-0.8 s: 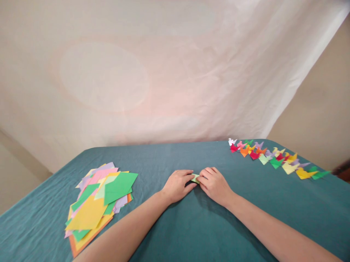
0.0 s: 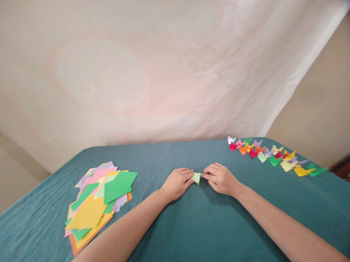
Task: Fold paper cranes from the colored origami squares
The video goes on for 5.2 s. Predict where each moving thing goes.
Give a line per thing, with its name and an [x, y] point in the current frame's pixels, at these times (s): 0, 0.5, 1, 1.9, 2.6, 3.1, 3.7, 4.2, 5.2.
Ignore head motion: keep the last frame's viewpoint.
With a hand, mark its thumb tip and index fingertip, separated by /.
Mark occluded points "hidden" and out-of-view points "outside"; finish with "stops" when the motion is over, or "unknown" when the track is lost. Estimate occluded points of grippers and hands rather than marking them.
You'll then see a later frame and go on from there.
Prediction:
left hand: [194, 181]/[198, 175] [194, 181]/[198, 175] [195, 180]/[198, 174] [192, 181]/[196, 171] [192, 178]/[196, 172] [193, 176]/[196, 173] [192, 176]/[195, 167] [193, 178]/[195, 167] [193, 175]/[198, 172]
right hand: [208, 178]/[202, 178] [208, 178]/[202, 179] [208, 181]/[199, 181] [204, 180]/[195, 178] [204, 172]/[199, 170] [199, 173]/[194, 173] [196, 175]/[194, 174] stops

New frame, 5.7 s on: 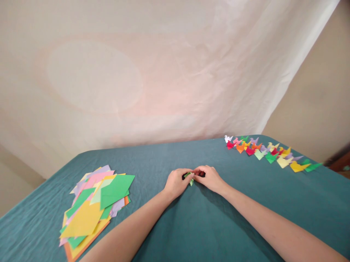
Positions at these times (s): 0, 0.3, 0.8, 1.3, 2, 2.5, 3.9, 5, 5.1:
left hand: [193, 175]/[196, 173] [192, 175]/[197, 172] [192, 176]/[197, 173] [192, 179]/[196, 174] [194, 178]/[199, 175] [193, 179]/[197, 178] [194, 182]/[197, 176] [190, 184]/[197, 177] [190, 185]/[197, 178]
right hand: [193, 176]/[193, 176] [193, 176]/[193, 175] [193, 176]/[193, 175] [194, 176]/[194, 176] [195, 177]/[194, 175] [195, 177]/[194, 176] [200, 177]/[194, 179] stops

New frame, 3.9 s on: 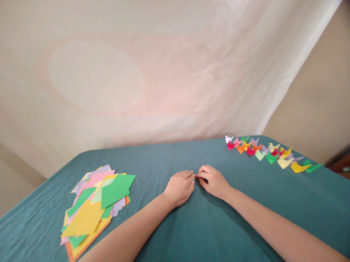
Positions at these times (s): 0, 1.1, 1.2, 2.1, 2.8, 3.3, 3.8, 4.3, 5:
left hand: [195, 182]/[198, 177] [191, 184]/[198, 177] [191, 185]/[198, 178] [191, 185]/[197, 179] [191, 187]/[196, 184] [194, 194]/[195, 190] [192, 199]/[198, 187] [191, 201]/[195, 184] [188, 199]/[194, 184]
right hand: [201, 178]/[194, 179] [201, 179]/[195, 182] [200, 179]/[195, 182] [196, 184]/[191, 188] [199, 177]/[195, 180] [200, 177]/[195, 180] [203, 177]/[194, 178] [205, 177]/[194, 176] [197, 183]/[191, 184]

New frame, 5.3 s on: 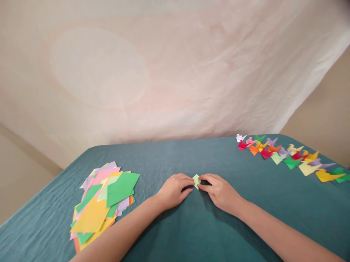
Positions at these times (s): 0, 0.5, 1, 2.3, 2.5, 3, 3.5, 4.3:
left hand: [193, 191]/[199, 186] [194, 186]/[197, 178] [193, 185]/[197, 179] [190, 182]/[195, 178] [191, 182]/[195, 179] [191, 182]/[195, 178] [190, 180]/[195, 180] [194, 179]/[197, 179]
right hand: [206, 187]/[196, 188] [203, 185]/[196, 182] [203, 185]/[195, 180] [196, 178]/[193, 178] [195, 180]/[193, 179] [195, 180]/[193, 178] [196, 179]/[194, 176] [199, 178]/[194, 174]

